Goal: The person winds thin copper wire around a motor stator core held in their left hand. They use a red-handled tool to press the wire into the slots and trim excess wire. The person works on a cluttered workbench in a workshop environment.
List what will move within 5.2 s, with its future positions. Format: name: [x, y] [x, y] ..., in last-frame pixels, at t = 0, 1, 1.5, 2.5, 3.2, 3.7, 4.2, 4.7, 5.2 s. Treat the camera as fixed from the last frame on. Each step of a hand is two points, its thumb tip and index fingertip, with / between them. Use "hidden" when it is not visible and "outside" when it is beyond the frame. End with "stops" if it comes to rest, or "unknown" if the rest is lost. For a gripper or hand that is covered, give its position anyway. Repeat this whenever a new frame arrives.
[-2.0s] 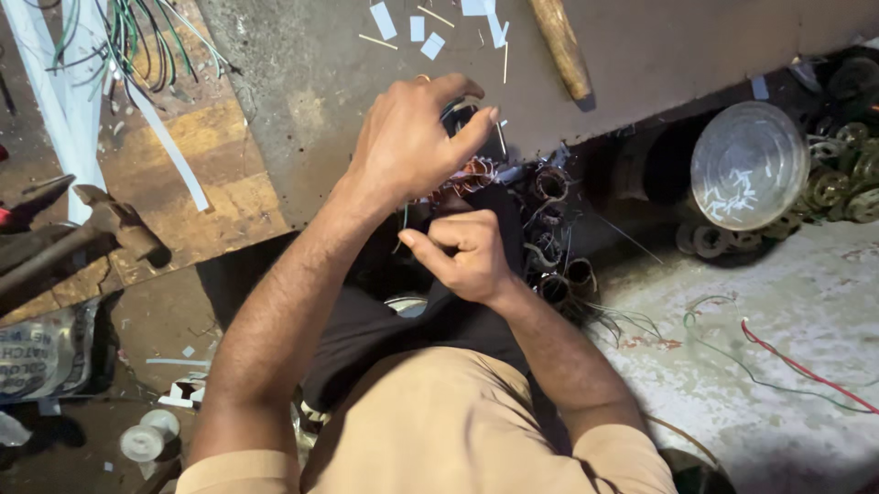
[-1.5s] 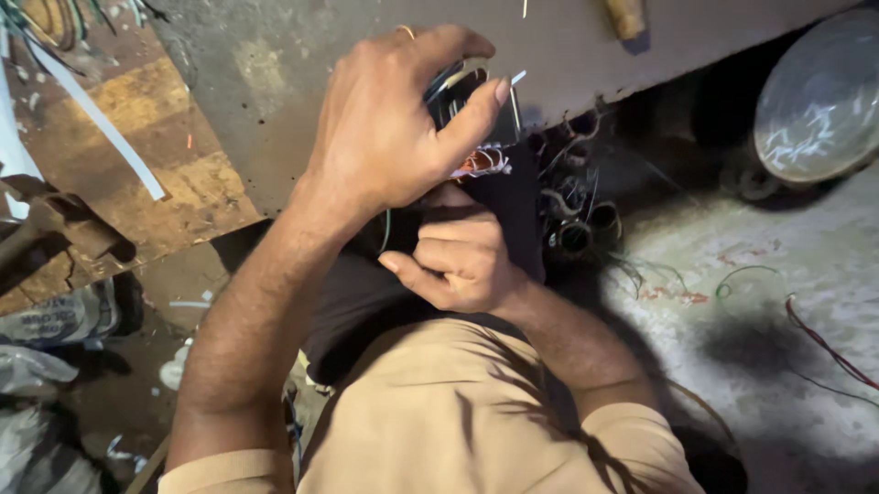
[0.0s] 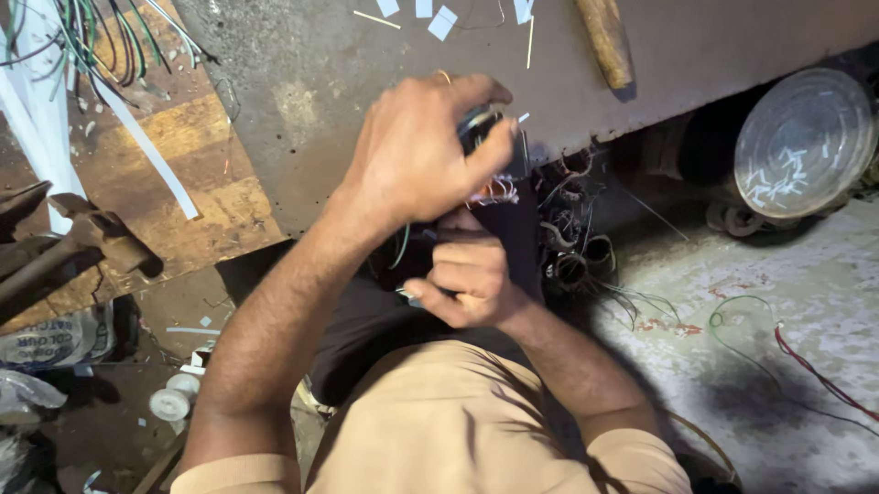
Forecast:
motor stator with copper windings: [481, 154] [481, 159] [483, 156] [473, 162] [476, 166] [478, 166] [464, 161] [406, 149] [450, 127]
red-handled knife: [461, 226] [465, 237] [474, 254] [467, 266] [478, 255] [467, 223] [468, 276] [478, 277] [463, 255]
left hand: [509, 130]/[498, 100] [514, 121]/[505, 92] [520, 120]/[505, 97] [519, 121]/[503, 91] [528, 128]/[510, 88] [528, 137]/[510, 90] [507, 115]/[505, 89] [372, 119]/[378, 80] [485, 150]/[464, 51]
right hand: [410, 276]/[448, 287] [412, 282]/[460, 304] [442, 307]/[481, 327] [417, 316]/[467, 336] [436, 297]/[478, 317] [414, 249]/[457, 270] [424, 331]/[471, 348] [440, 335]/[484, 346] [410, 337]/[454, 334]

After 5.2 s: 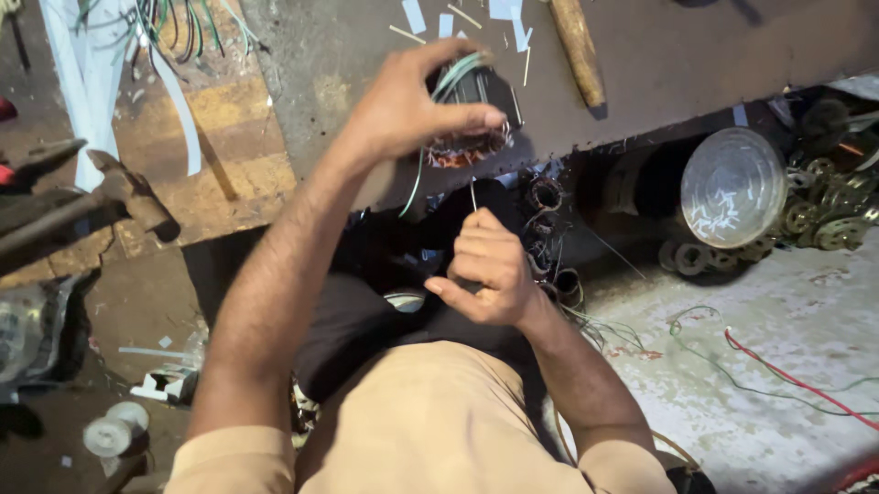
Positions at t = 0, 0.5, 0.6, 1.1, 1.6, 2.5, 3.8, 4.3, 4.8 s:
motor stator with copper windings: [470, 113] [443, 139] [441, 136] [438, 134] [435, 138] [424, 142] [413, 154] [430, 121] [437, 125]
red-handled knife: [477, 214] [454, 219] [451, 210] [450, 210] [443, 211] hidden [418, 265] [433, 213] [448, 200]
left hand: [500, 127]/[483, 56] [491, 153]/[455, 95] [492, 151]/[455, 96] [492, 146]/[451, 83] [496, 149]/[463, 83] [466, 161]/[439, 93] [455, 140]/[441, 107] [475, 76]/[442, 72] [489, 84]/[453, 64]
right hand: [427, 285]/[465, 285] [413, 279]/[461, 285] [411, 266]/[456, 273] [416, 264]/[457, 275] [408, 255]/[445, 267] [382, 225]/[421, 240] [387, 324]/[432, 324] [397, 276]/[438, 281] [415, 248]/[452, 260]

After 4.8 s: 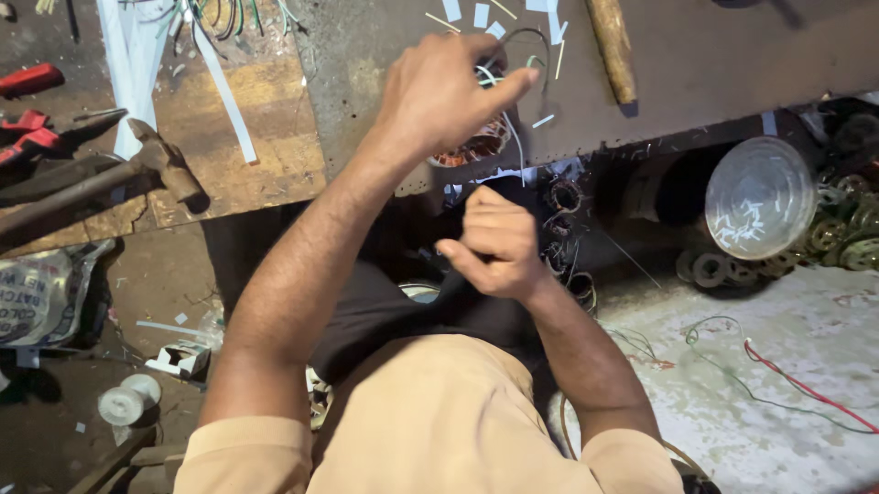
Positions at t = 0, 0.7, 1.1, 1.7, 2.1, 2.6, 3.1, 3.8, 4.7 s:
motor stator with copper windings: [470, 118] [496, 121] [475, 117] [452, 130] [452, 122] stops
red-handled knife: [478, 195] [535, 203] [552, 171] [507, 215] [478, 180] [486, 179] [485, 177] [484, 178] [512, 236]
left hand: [528, 79]/[489, 57] [588, 97]/[536, 58] [548, 87]/[493, 27] [529, 134]/[464, 93] [507, 101]/[466, 55] [506, 102]/[466, 60] [509, 103]/[471, 63] [508, 104]/[473, 59] [514, 101]/[472, 50]
right hand: [441, 242]/[477, 256] [504, 227]/[500, 220] [577, 136]/[569, 162] [515, 229]/[511, 204] [476, 197]/[473, 183] [482, 192]/[479, 182] [487, 188]/[483, 178] [471, 175]/[470, 160] [508, 219]/[512, 212]

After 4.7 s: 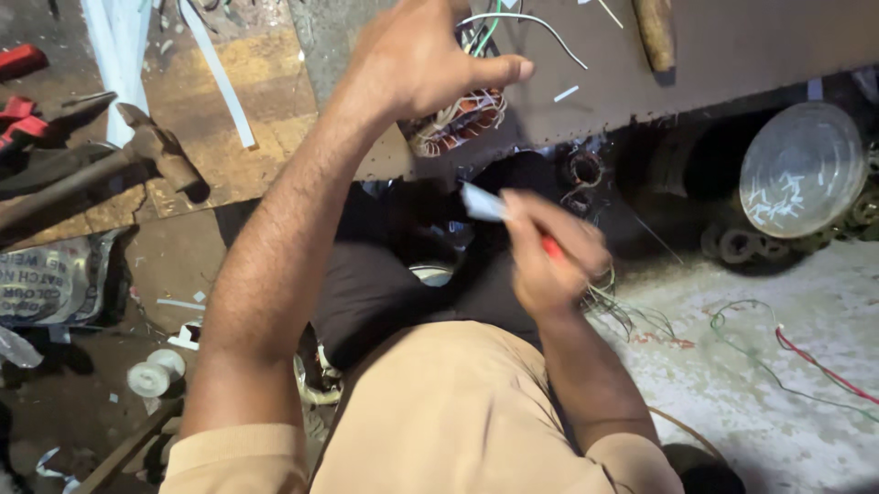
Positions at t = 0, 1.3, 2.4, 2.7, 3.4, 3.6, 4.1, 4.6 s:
red-handled knife: [519, 224] [519, 141] [509, 138] [510, 136] [495, 156] [523, 162] [519, 153] [526, 139]
left hand: [523, 75]/[478, 16] [517, 93]/[480, 18] [518, 88]/[475, 47] [520, 89]/[471, 53] [523, 90]/[476, 45] [523, 91]/[473, 44] [523, 89]/[470, 56] [521, 92]/[476, 46]
right hand: [515, 205]/[519, 197] [505, 145]/[528, 120] [489, 133]/[518, 122] [491, 134]/[515, 123] [474, 152]/[495, 141] [515, 162]/[541, 153] [500, 149]/[529, 142] [513, 130]/[538, 122]

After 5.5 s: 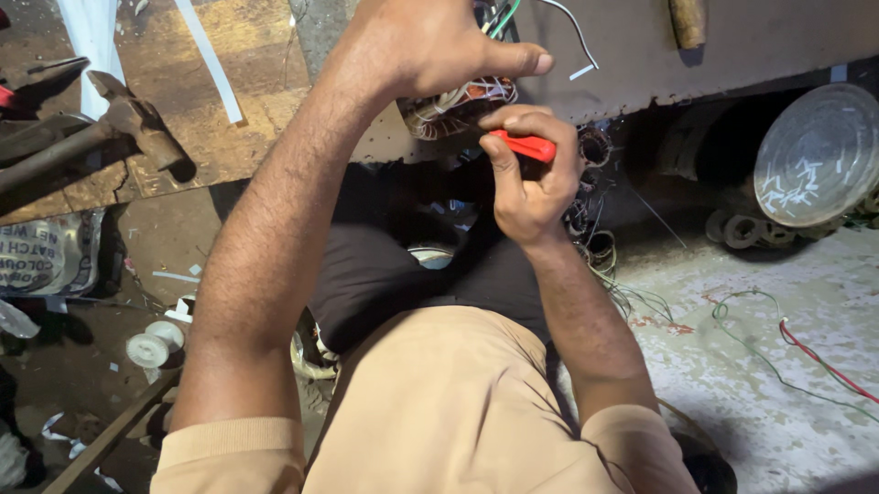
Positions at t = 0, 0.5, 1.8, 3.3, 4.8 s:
red-handled knife: [514, 141] [507, 138] [535, 165] [604, 207] [506, 145]
left hand: [538, 69]/[490, 13] [542, 66]/[483, 31] [540, 71]/[489, 10] [540, 70]/[479, 41] [545, 64]/[483, 55]
right hand: [485, 137]/[517, 124] [472, 137]/[494, 121] [519, 156]/[551, 149] [589, 209]/[591, 200] [480, 139]/[508, 161]

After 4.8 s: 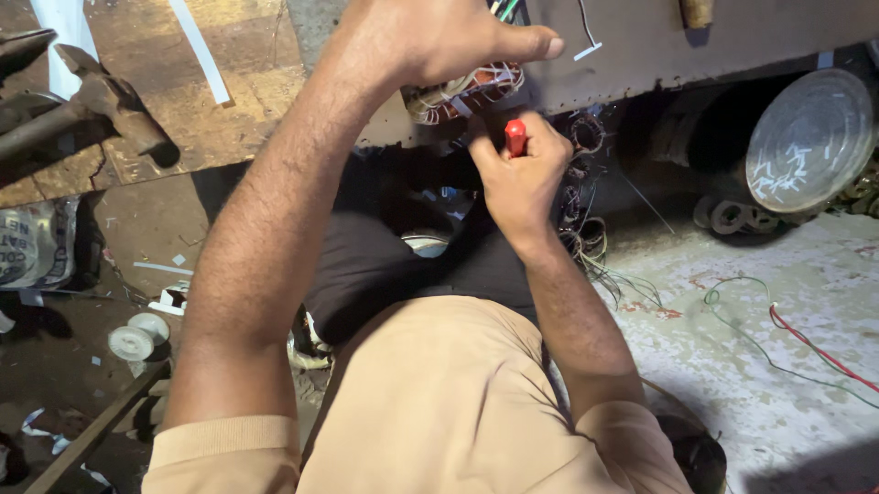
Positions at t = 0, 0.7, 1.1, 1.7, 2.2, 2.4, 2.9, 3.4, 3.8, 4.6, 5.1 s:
red-handled knife: [505, 132] [496, 120] [495, 123] [476, 136] [474, 132] [474, 133] [482, 128] [473, 128] [477, 134] [475, 132] [471, 130]
right hand: [479, 125]/[507, 148] [478, 124]/[515, 136] [482, 132]/[517, 140] [468, 132]/[493, 132] stops

